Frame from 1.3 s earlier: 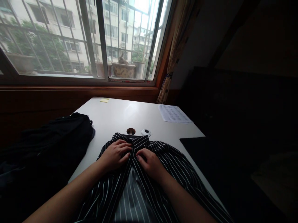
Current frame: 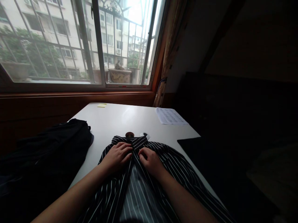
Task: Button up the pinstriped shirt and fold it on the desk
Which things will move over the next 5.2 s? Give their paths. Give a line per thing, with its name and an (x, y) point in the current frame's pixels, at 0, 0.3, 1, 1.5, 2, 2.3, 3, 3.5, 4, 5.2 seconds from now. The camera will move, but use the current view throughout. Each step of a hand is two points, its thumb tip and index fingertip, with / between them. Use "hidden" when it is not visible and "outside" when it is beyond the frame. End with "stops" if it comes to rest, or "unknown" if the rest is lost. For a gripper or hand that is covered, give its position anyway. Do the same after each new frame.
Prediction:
black pinstriped shirt: (138, 187) (138, 181) (137, 182) (139, 183) (138, 182) (138, 182) (137, 182) (137, 181) (140, 181) (138, 175)
left hand: (132, 155)/(135, 149) (131, 155)/(134, 149) (129, 159)/(134, 151) (128, 157)/(136, 157) (127, 158)/(134, 159) (126, 157)/(133, 156) (125, 153)/(132, 152) (123, 147)/(131, 145) (133, 161)/(137, 160) (125, 161)/(129, 163)
right hand: (142, 155)/(139, 156) (142, 156)/(140, 157) (141, 159)/(138, 160) (144, 154)/(142, 153) (143, 155)/(141, 155) (143, 155)/(140, 155) (142, 151)/(139, 151) (140, 145)/(138, 144) (142, 159)/(142, 156) (145, 159)/(142, 159)

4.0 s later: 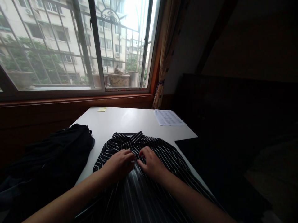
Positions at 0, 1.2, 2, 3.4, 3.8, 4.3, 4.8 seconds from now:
left hand: (132, 162)/(135, 161) (124, 162)/(128, 164) (132, 160)/(130, 158) (133, 171)/(132, 173) (133, 168)/(132, 169) stops

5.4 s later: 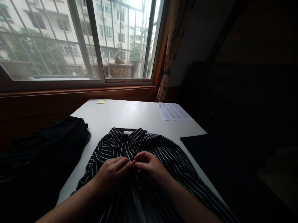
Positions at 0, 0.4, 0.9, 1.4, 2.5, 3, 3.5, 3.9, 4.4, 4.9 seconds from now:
left hand: (129, 169)/(133, 166) (130, 169)/(131, 167) (130, 168)/(130, 168) (129, 170)/(130, 170) (130, 172)/(130, 172) (130, 172)/(130, 171) (129, 174)/(135, 170) (130, 175)/(133, 172) (129, 175)/(136, 171) (129, 174)/(136, 169)
right hand: (135, 165)/(135, 159) (135, 166)/(135, 159) (136, 163)/(136, 162) (134, 163)/(134, 166) stops

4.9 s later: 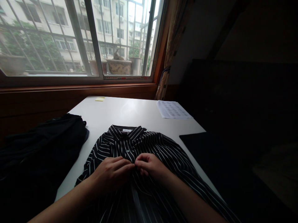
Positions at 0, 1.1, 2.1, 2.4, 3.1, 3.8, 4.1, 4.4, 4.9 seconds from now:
left hand: (128, 172)/(136, 167) (129, 171)/(134, 167) (128, 169)/(133, 165) (129, 172)/(134, 169) (127, 167)/(133, 164) (127, 170)/(136, 167) (127, 169)/(134, 166) (129, 165)/(133, 161) (128, 164)/(130, 164)

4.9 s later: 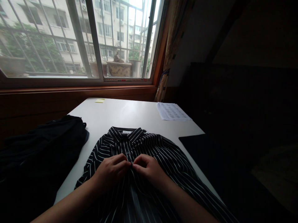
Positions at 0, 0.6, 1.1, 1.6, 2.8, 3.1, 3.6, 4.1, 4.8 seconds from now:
black pinstriped shirt: (136, 179) (135, 179) (135, 179) (135, 178) (133, 178) (132, 177) (132, 170) stops
left hand: (128, 166)/(130, 166) (128, 166)/(127, 168) (127, 166)/(126, 169) (127, 165)/(125, 168) (124, 162)/(126, 160) (121, 159)/(123, 158) (120, 148)/(125, 142) (122, 148)/(126, 146) (120, 161)/(120, 158)
right hand: (133, 167)/(133, 166) (132, 169)/(132, 165) (133, 166)/(132, 166) (131, 170)/(131, 166) (136, 166)/(133, 164) (135, 167)/(131, 162) (136, 152)/(132, 149) (140, 164)/(140, 160) (143, 164)/(140, 165)

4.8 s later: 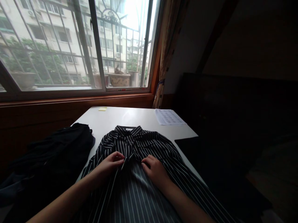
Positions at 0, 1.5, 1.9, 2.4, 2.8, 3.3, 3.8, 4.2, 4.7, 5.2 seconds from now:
left hand: (124, 160)/(124, 158) (129, 167)/(133, 167) (132, 167)/(135, 166) (133, 169)/(135, 168) (135, 170)/(136, 171) (134, 170)/(135, 170) (134, 170)/(135, 169) (134, 170)/(135, 170) (134, 174)/(138, 170) (134, 173)/(138, 168)
right hand: (144, 163)/(141, 164) (147, 159)/(145, 162) (141, 163)/(139, 164) (139, 165)/(136, 165) (139, 166)/(135, 166) (140, 168)/(135, 166) (138, 169)/(136, 167) (138, 170)/(135, 167) stops

